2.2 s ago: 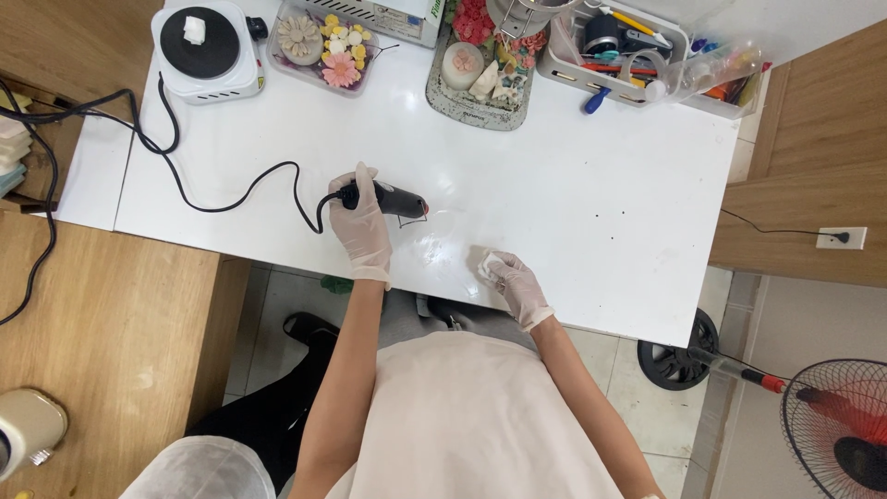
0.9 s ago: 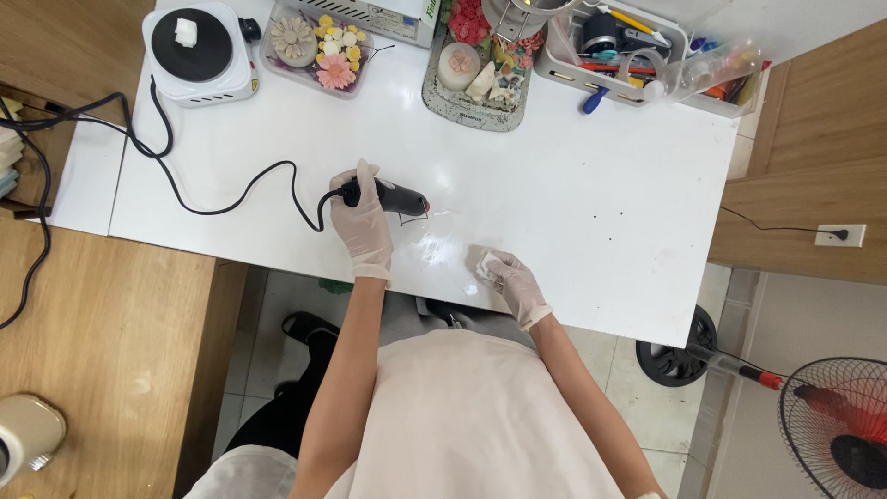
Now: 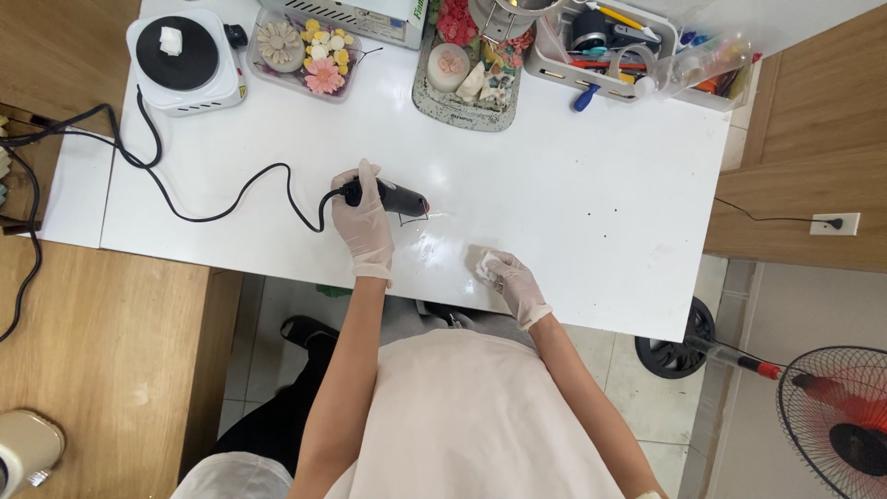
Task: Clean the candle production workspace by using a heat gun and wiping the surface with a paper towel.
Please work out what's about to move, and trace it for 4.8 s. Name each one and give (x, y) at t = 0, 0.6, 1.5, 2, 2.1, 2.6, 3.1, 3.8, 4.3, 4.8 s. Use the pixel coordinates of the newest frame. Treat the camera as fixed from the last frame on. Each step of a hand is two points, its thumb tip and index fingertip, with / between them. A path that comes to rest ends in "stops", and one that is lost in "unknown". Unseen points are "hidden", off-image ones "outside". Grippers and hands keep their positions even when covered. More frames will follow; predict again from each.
black heat gun with red nozzle: (388, 197) (393, 197) (396, 198) (398, 198) (398, 198) (403, 198) (410, 198) (418, 194) (433, 196) (441, 197)
crumpled white paper towel: (488, 266) (491, 267) (491, 267) (491, 267) (491, 267) (496, 269) (505, 270) (513, 270) (512, 274) (510, 278)
left hand: (365, 165)/(368, 172) (370, 163)/(372, 170) (375, 165)/(375, 172) (377, 165)/(377, 172) (377, 165)/(379, 172) (382, 166)/(384, 172) (389, 164)/(391, 170) (393, 158)/(395, 169) (417, 158)/(416, 168) (430, 159)/(428, 167)
right hand: (490, 261)/(485, 256) (493, 261)/(489, 256) (494, 263)/(490, 257) (495, 261)/(491, 256) (495, 261)/(490, 256) (500, 262)/(496, 258) (508, 265)/(502, 260) (515, 266)/(511, 261) (516, 270)/(512, 265) (514, 274)/(511, 269)

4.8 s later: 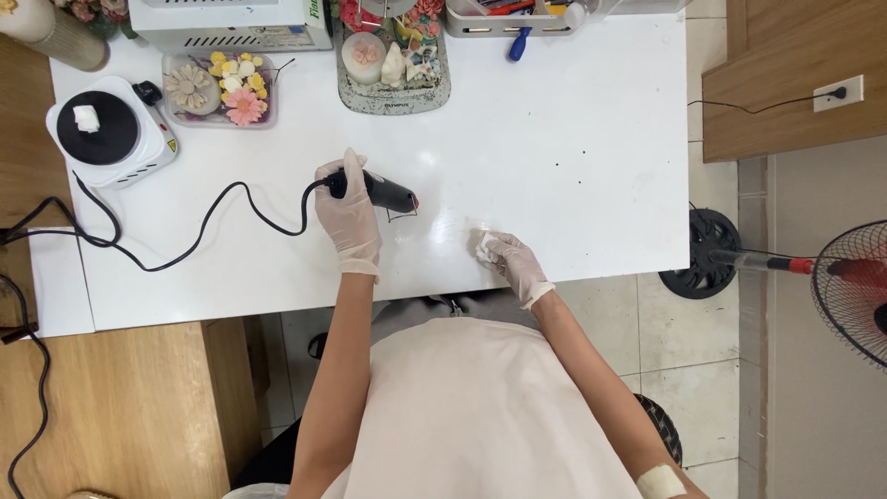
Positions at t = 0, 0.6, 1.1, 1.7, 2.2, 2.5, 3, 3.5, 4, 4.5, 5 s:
black heat gun with red nozzle: (377, 190) (389, 184) (354, 182) (264, 251) (261, 253) (256, 255) (248, 256) (244, 258) (242, 261) (248, 265) (254, 265)
crumpled white paper towel: (488, 247) (493, 257) (482, 233) (415, 191) (412, 231) (400, 175) (392, 193) (395, 191) (389, 258) (407, 249) (414, 245)
left hand: (351, 155)/(355, 163) (364, 148)/(367, 156) (317, 149)/(324, 157) (211, 236)/(223, 241) (206, 243)/(222, 248) (201, 245)/(217, 249) (191, 250)/(206, 255) (187, 253)/(207, 258) (187, 254)/(206, 258) (196, 253)/(216, 255) (207, 252)/(226, 253)
right hand: (490, 241)/(487, 237) (496, 251)/(493, 246) (478, 237)/(480, 226) (413, 198)/(407, 179) (411, 248)/(406, 211) (395, 195)/(395, 159) (385, 220)/(386, 181) (390, 220)/(387, 181) (400, 275)/(381, 249) (415, 268)/(400, 241) (419, 267)/(407, 236)

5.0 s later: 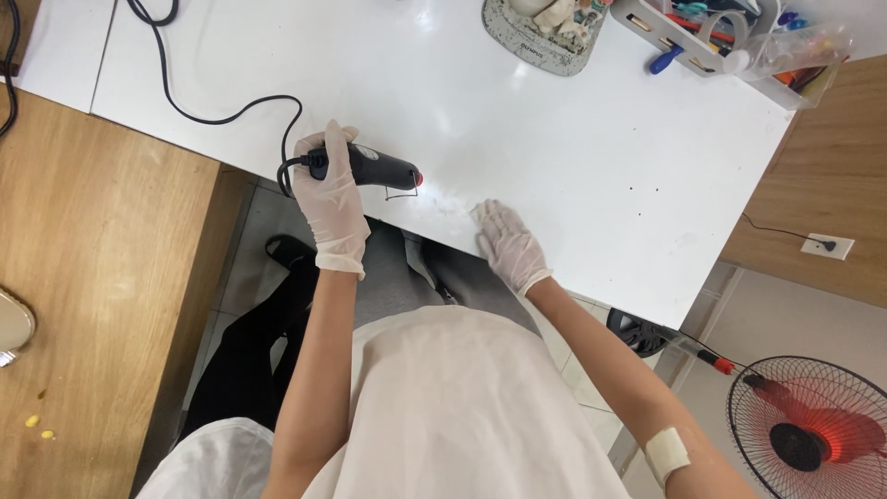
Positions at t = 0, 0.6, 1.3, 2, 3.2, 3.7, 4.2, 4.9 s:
black heat gun with red nozzle: (370, 166) (368, 178) (338, 215) (348, 224) (367, 190) (374, 179) (390, 177) (452, 186)
crumpled white paper towel: (482, 215) (447, 220) (446, 241) (481, 258) (517, 269) (528, 264) (533, 265) (548, 274)
left hand: (336, 129)/(345, 138) (345, 143)/(350, 148) (301, 189)/(311, 187) (304, 185)/(317, 193) (339, 142)/(349, 152) (349, 139)/(356, 141) (361, 132)/(367, 139) (437, 143)/(437, 151)
right hand: (477, 238)/(478, 203) (441, 239)/(443, 207) (451, 253)/(440, 235) (477, 259)/(477, 247) (521, 260)/(524, 253) (533, 264)/(535, 256) (541, 269)/(533, 265) (559, 277)/(553, 273)

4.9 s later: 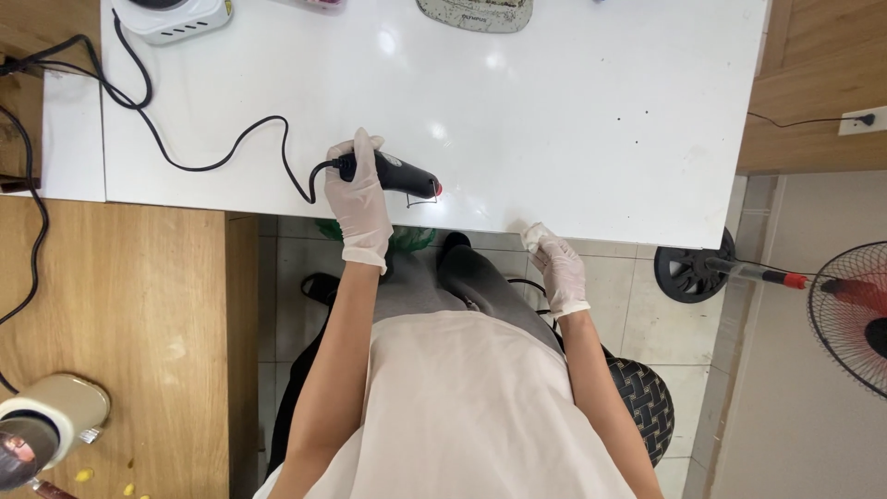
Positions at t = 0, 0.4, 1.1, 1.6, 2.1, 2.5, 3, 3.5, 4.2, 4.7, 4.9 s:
black heat gun with red nozzle: (392, 173) (351, 195) (307, 199) (304, 195) (180, 197) (261, 203) (305, 194) (300, 189) (221, 204) stops
crumpled white paper towel: (534, 237) (515, 226) (511, 224) (507, 232) (510, 234) (503, 232) (498, 234) (463, 220) (348, 189) (480, 204) (439, 207)
left hand: (361, 135)/(368, 144) (313, 153)/(321, 161) (254, 161)/(263, 175) (232, 157)/(247, 171) (70, 167)/(99, 184) (167, 158)/(204, 175) (234, 153)/(257, 170) (219, 148)/(248, 165) (117, 184)/(161, 196) (109, 188)/(162, 195) (106, 188)/(168, 195)
right hand: (546, 237)/(539, 235) (528, 226)/(518, 223) (526, 224)/(518, 223) (520, 232)/(511, 229) (517, 231)/(509, 238) (516, 232)/(505, 227) (509, 231)/(497, 230) (468, 216)/(465, 214) (348, 196)/(348, 191) (465, 209)/(469, 211) (431, 211)/(435, 212)

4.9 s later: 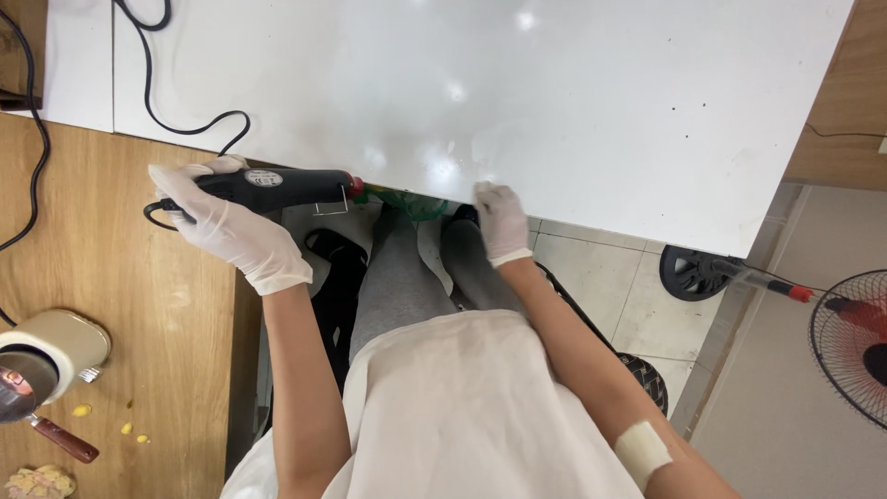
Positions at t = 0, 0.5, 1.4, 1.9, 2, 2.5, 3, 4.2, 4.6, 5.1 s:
black heat gun with red nozzle: (269, 190) (280, 185) (291, 189) (290, 199) (281, 199) (288, 187) (316, 128) (285, 113) (291, 118) (291, 118)
crumpled white paper towel: (482, 191) (547, 196) (467, 191) (442, 186) (457, 147) (499, 188) (562, 222) (473, 271) (428, 244) hidden
left hand: (156, 172)/(218, 179) (177, 164)/(222, 178) (183, 169)/(238, 181) (182, 176)/(232, 191) (171, 178)/(223, 194) (155, 164)/(208, 168) (188, 108)/(221, 96) (188, 58)/(186, 76) (173, 142)/(163, 150) (281, 292)/(275, 291)
right hand: (473, 196)/(477, 196) (532, 199)/(534, 201) (474, 199)/(470, 181) (448, 192)/(444, 174) (465, 161)/(462, 138) (505, 188)/(506, 181) (572, 229)/(567, 208) (484, 270)/(470, 258) (432, 243)/(423, 236) (408, 219)/(408, 212)

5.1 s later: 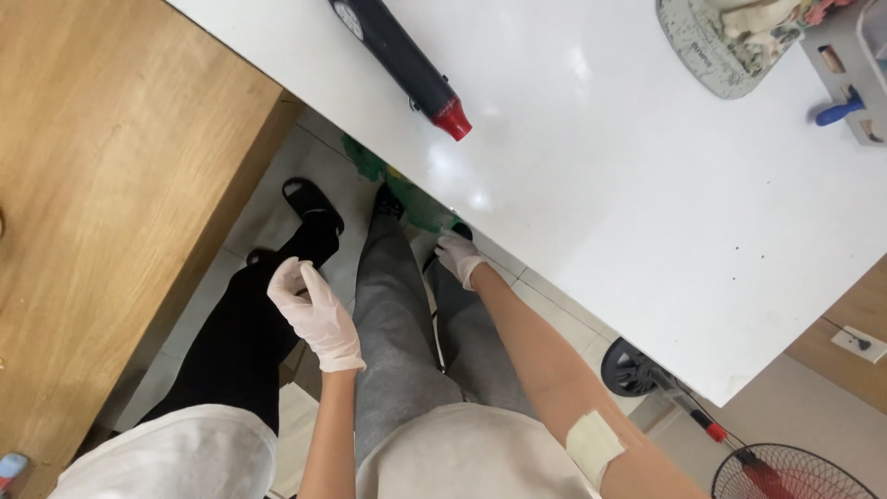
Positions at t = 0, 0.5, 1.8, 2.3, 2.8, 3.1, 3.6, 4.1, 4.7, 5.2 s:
flat white paper towel sheet: hidden hidden hidden hidden hidden hidden hidden hidden (428, 103) (317, 209)
right hand: (444, 240)/(443, 232) (513, 320)/(507, 307) (538, 106)/(515, 94) (477, 93)/(451, 85) (397, 115)/(376, 103) (178, 158)/(162, 131) unknown

